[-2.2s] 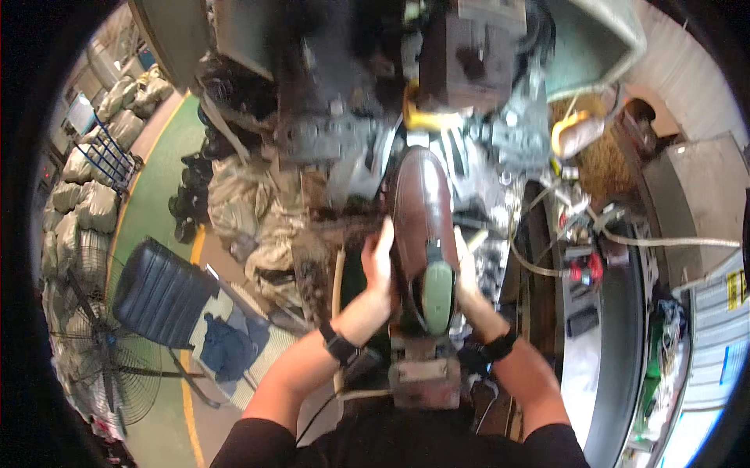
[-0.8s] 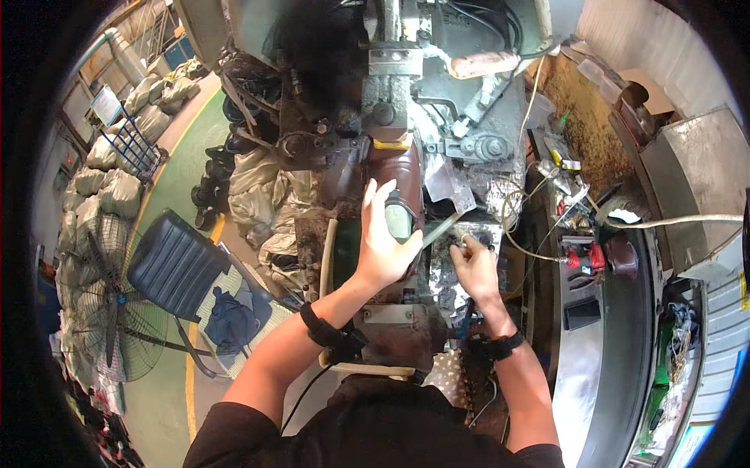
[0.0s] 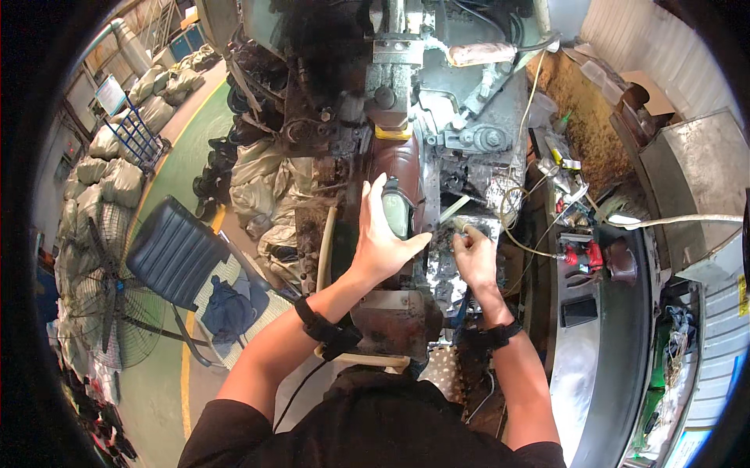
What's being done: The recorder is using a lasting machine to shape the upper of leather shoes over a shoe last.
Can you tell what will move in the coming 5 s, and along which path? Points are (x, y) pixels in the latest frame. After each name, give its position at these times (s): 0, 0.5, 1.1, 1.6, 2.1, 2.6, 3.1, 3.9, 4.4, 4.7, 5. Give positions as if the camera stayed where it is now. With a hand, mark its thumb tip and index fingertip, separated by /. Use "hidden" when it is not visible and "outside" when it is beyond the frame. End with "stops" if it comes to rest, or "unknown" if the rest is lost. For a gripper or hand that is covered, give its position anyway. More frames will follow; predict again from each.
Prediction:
brown leather shoe on a last: (396, 187) (394, 186) (392, 186) (380, 185) (378, 187) (373, 286) (530, 414) outside outside outside outside
left hand: (419, 230)/(381, 176) (412, 230)/(378, 178) (419, 211)/(404, 169) (415, 218)/(401, 177) (354, 216)/(358, 209) (348, 229)/(393, 210) (527, 317)/(557, 330) (610, 410)/(602, 414) (597, 413)/(589, 414) (577, 377)/(574, 369) (565, 345)/(557, 340)
right hand: (457, 236)/(461, 227) (459, 236)/(460, 224) (462, 236)/(464, 232) (460, 237)/(478, 212) (396, 240)/(448, 199) (492, 332)/(476, 300) (521, 418)/(511, 394) outside/(545, 461) outside outside (564, 459)/(574, 458)

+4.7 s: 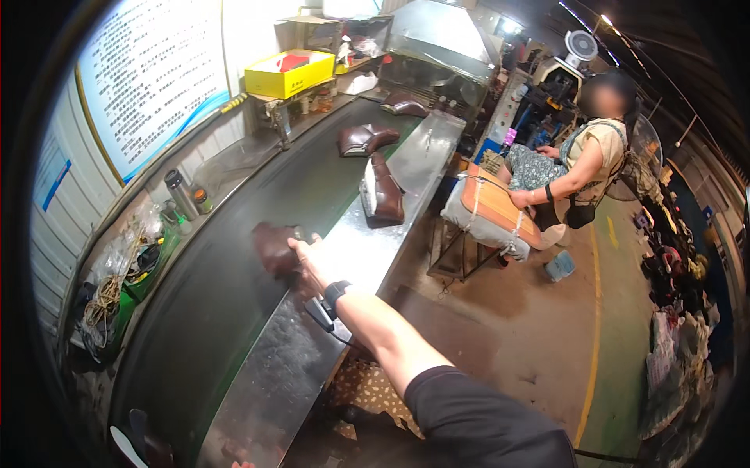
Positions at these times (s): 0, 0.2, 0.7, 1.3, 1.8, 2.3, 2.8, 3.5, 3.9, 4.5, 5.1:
brown leather shoe on a last: (279, 252) (300, 216) stops
brown leather shoe upper: (150, 442) (150, 442) (162, 423) (231, 416) (262, 382) (256, 350) (252, 349) (238, 412) (227, 419) (283, 417) (302, 410)
green shoe last with white insole: (127, 447) (127, 447) (127, 447) (127, 447) (127, 447) (166, 436) (240, 416) (201, 441) (201, 441) (201, 441) (253, 446)
left hand: (245, 460)/(242, 453) outside (191, 425)/(180, 424) (157, 402)/(160, 405) (170, 441)/(156, 453) (185, 459)/(162, 446) (308, 430)/(308, 421) (231, 435)/(226, 421) (205, 443)/(198, 429) (225, 404)/(237, 401) (241, 401)/(253, 406)
right hand: (313, 232)/(325, 233) (280, 326)/(267, 310) (342, 407)/(308, 386) (258, 407)/(264, 378) (292, 380)/(302, 359) (263, 365)/(270, 324) (302, 366)/(287, 337) (255, 421)/(238, 414) (247, 424)/(226, 413) (348, 444)/(322, 439) (352, 436)/(320, 402)

